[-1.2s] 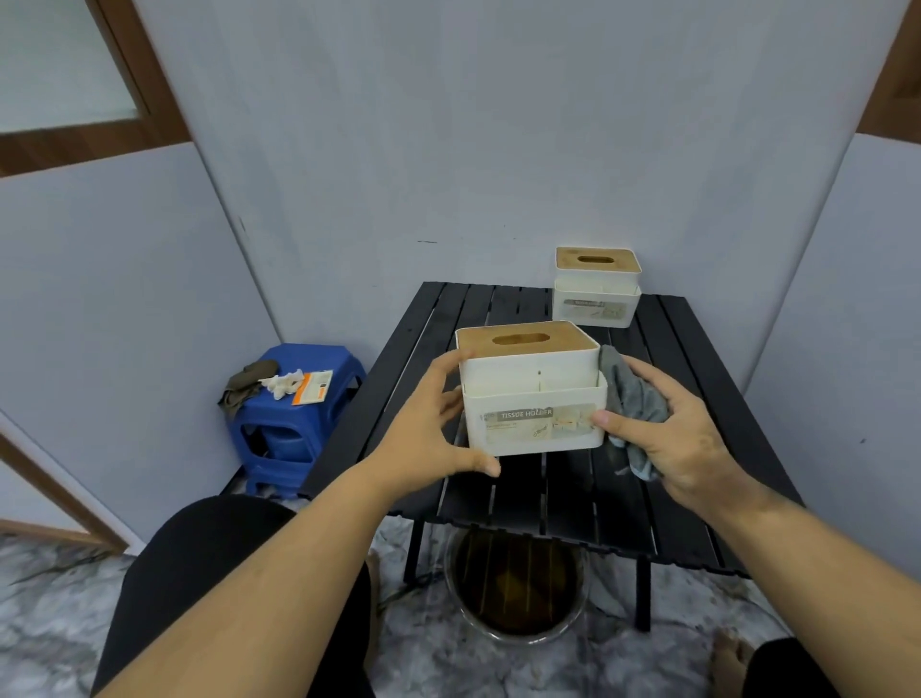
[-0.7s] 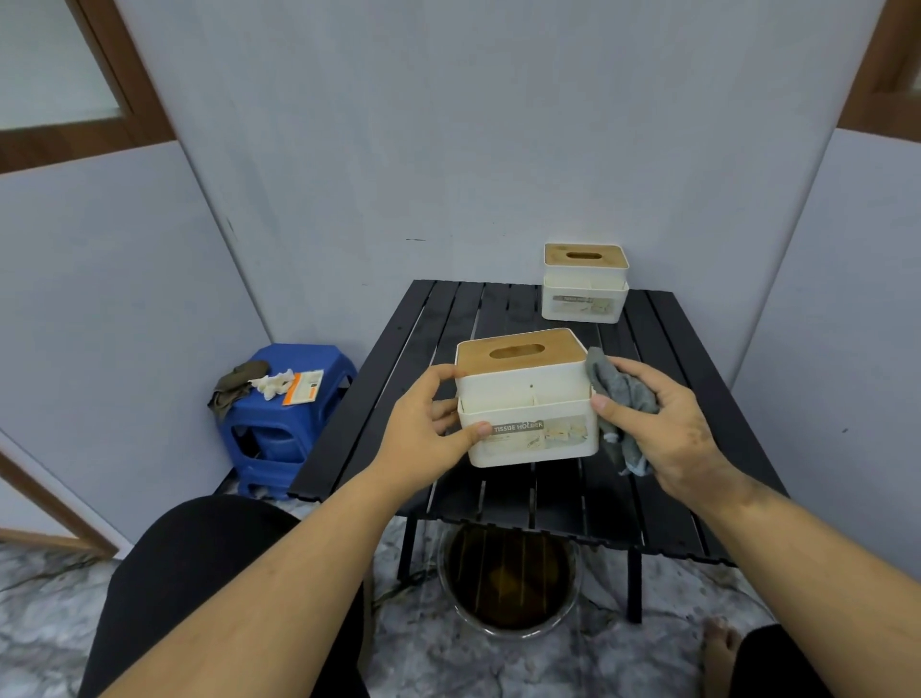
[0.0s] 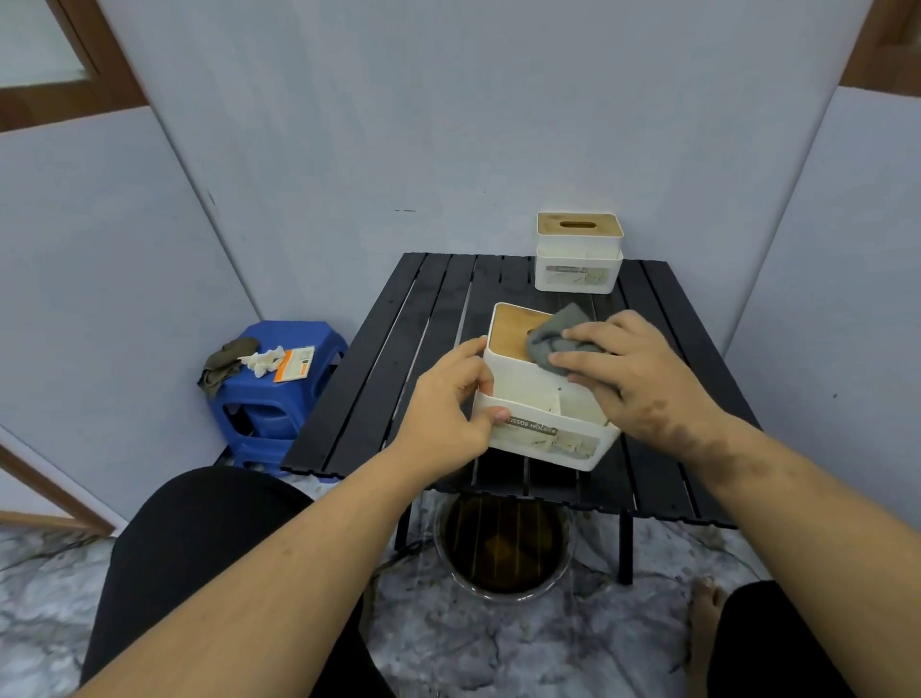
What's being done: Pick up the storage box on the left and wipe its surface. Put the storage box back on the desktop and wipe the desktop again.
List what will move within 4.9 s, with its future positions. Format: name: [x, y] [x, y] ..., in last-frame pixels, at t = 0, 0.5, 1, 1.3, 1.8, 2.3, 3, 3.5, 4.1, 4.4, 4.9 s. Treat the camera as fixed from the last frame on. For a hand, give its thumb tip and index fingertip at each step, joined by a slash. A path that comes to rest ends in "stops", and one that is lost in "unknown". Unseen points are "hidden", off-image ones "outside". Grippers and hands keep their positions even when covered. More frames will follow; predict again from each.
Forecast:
white storage box with wooden lid: [544, 391] [544, 392] [550, 390] [552, 392] [557, 391] [509, 343] [456, 265] [455, 252] stops
grey cleaning cloth: [558, 341] [544, 352] [551, 343] [543, 350] [568, 360] [610, 379] [530, 294] [500, 262] [499, 258] [524, 266] [661, 408]
left hand: [500, 412]/[483, 397] [503, 400]/[482, 388] [509, 399]/[486, 385] [521, 407]/[494, 389] [512, 415]/[494, 396] [465, 367]/[442, 361] [438, 283]/[406, 247] [439, 277]/[416, 236] [438, 265]/[417, 229] [427, 282]/[416, 263] [393, 400]/[388, 383]
right hand: [574, 367]/[556, 354] [568, 381]/[551, 377] [582, 381]/[562, 379] [563, 383]/[548, 383] [584, 368]/[563, 359] [590, 358]/[596, 335] [482, 292]/[498, 245] [474, 281]/[497, 240] [476, 269]/[500, 235] [507, 286]/[525, 247] [643, 427]/[660, 404]

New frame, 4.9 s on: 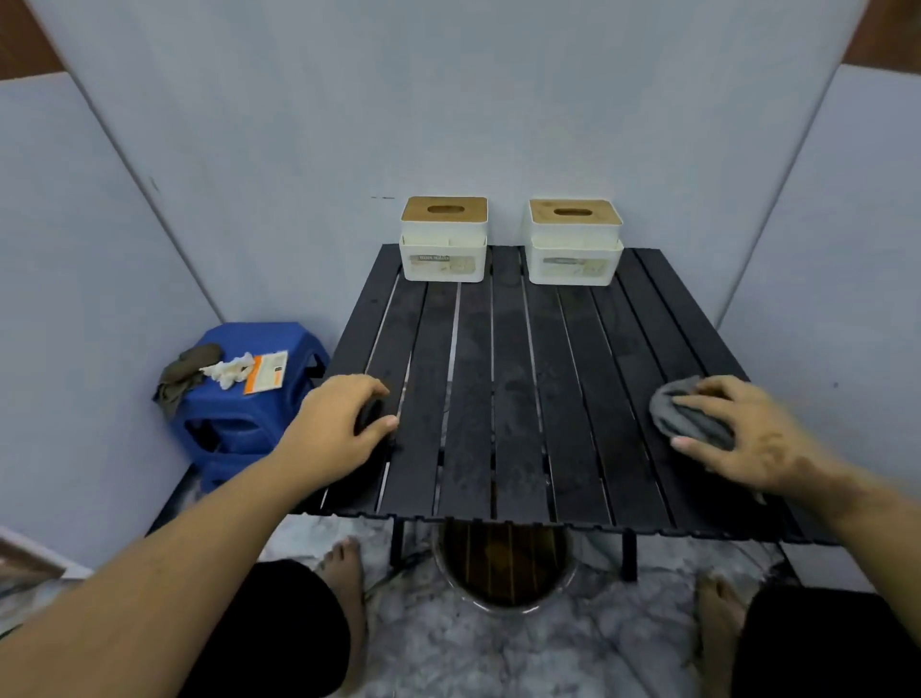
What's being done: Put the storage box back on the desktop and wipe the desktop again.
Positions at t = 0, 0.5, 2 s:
grey cleaning cloth: [685, 413] [435, 469] [429, 416]
left hand: [394, 419]/[385, 399] [363, 429]/[369, 410] [335, 420]/[350, 408]
right hand: [671, 436]/[680, 407] [440, 495]/[430, 458] [461, 437]/[439, 425]

